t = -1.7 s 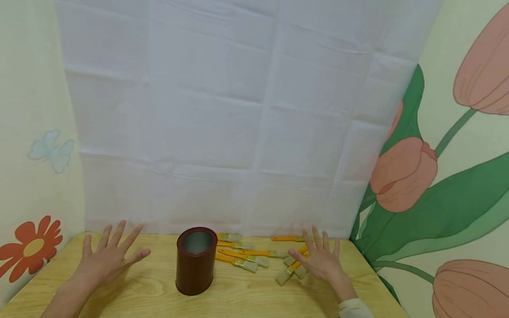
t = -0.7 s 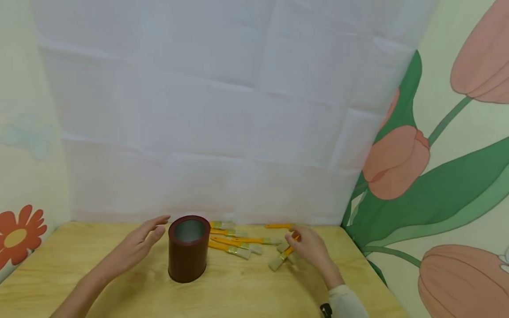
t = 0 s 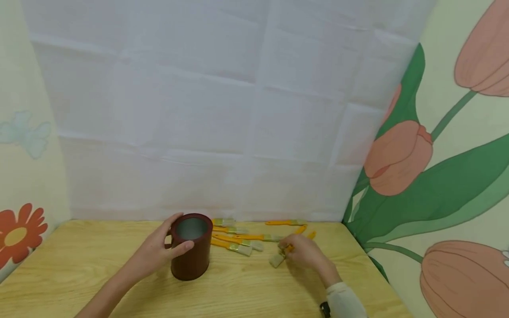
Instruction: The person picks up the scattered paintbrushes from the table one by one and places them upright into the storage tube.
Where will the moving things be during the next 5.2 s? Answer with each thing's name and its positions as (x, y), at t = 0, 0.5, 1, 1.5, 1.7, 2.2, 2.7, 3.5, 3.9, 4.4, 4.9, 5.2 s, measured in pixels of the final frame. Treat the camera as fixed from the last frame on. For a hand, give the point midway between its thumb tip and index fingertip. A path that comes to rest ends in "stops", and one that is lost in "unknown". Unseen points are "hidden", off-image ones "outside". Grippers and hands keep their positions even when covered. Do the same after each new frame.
dark red storage tube: (191, 246) (201, 252) (207, 258) stops
orange-handled paintbrush: (287, 251) (286, 253) (286, 255) (284, 248) (287, 241) (282, 228) (251, 209) (212, 239) (209, 243) stops
left hand: (178, 226) (189, 232) (194, 237) stops
right hand: (274, 251) (274, 255) (274, 257) (270, 250) (267, 243) (266, 228) (245, 209) (206, 233) (199, 239) (198, 241) (204, 231) (225, 220)

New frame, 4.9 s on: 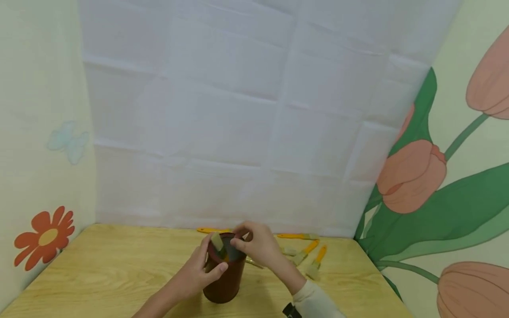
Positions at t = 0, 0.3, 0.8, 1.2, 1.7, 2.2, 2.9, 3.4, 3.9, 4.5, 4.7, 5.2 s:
orange-handled paintbrush: (249, 257) (249, 257) (249, 257) (249, 257) (251, 259) (251, 258) (252, 249) (255, 243) (261, 234) (257, 220) (246, 224) (233, 239)
right hand: (223, 238) (243, 229) (253, 251) (244, 262) (250, 269) (252, 272) (251, 254) (257, 241) (261, 225) (260, 212) (248, 216) (229, 232)

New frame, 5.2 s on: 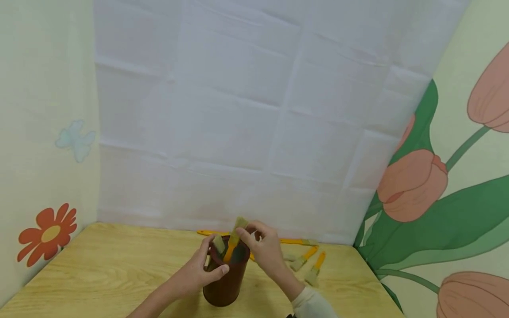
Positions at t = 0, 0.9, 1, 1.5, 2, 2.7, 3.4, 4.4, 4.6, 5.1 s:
orange-handled paintbrush: (234, 241) (222, 252) stops
orange-handled paintbrush: (254, 258) (254, 258) (254, 258) (254, 258) (254, 258) (254, 258) (256, 258) (261, 246) (264, 236) (267, 221)
right hand: (230, 235) (213, 251) (212, 251) (215, 243) (239, 228) (253, 249) (255, 264) (262, 242) (266, 231) (267, 210)

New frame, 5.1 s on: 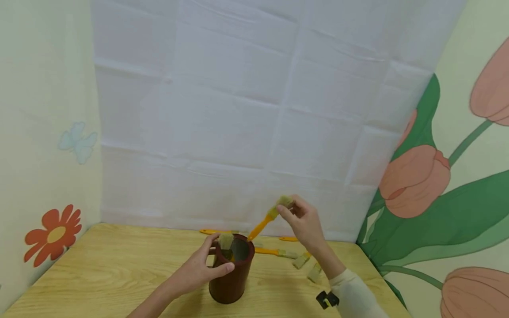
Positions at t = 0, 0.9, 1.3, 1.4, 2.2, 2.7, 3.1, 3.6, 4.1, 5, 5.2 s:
orange-handled paintbrush: (268, 219) (240, 240) (235, 248) (234, 249) (230, 252) (238, 255) stops
right hand: (268, 208) (236, 234) (230, 243) (228, 243) (220, 251) (231, 242) (248, 235) (278, 226) (289, 239) (303, 269) (307, 273)

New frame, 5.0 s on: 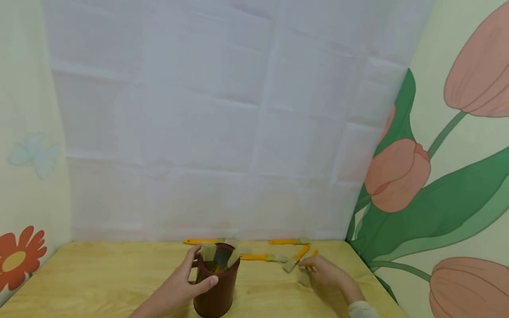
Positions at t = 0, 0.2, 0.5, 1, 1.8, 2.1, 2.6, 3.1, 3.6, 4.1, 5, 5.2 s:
orange-handled paintbrush: (309, 268) (310, 270) (309, 270) (307, 271) (296, 239) (282, 229) (236, 232) (223, 245) (218, 261) (218, 263) (222, 267) (222, 267)
right hand: (294, 273) (299, 276) (299, 276) (299, 277) (287, 237) (276, 228) (235, 227) (218, 242) (211, 258) (210, 264) (228, 235) (247, 228)

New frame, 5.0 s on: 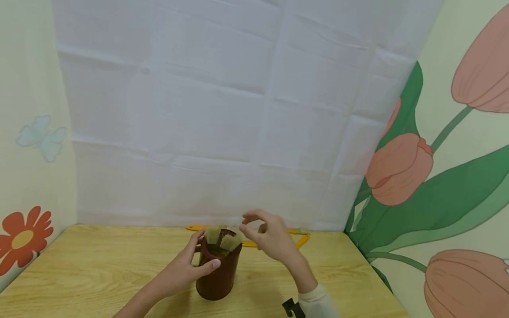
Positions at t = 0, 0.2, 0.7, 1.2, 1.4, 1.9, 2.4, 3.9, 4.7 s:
orange-handled paintbrush: (299, 245) (299, 245) (299, 245) (296, 247) (297, 250) (302, 256) (305, 259) (276, 222) (240, 217)
right hand: (231, 223) (250, 216) (272, 231) (284, 248) (286, 252) (289, 256) (295, 259) (267, 217) (239, 211)

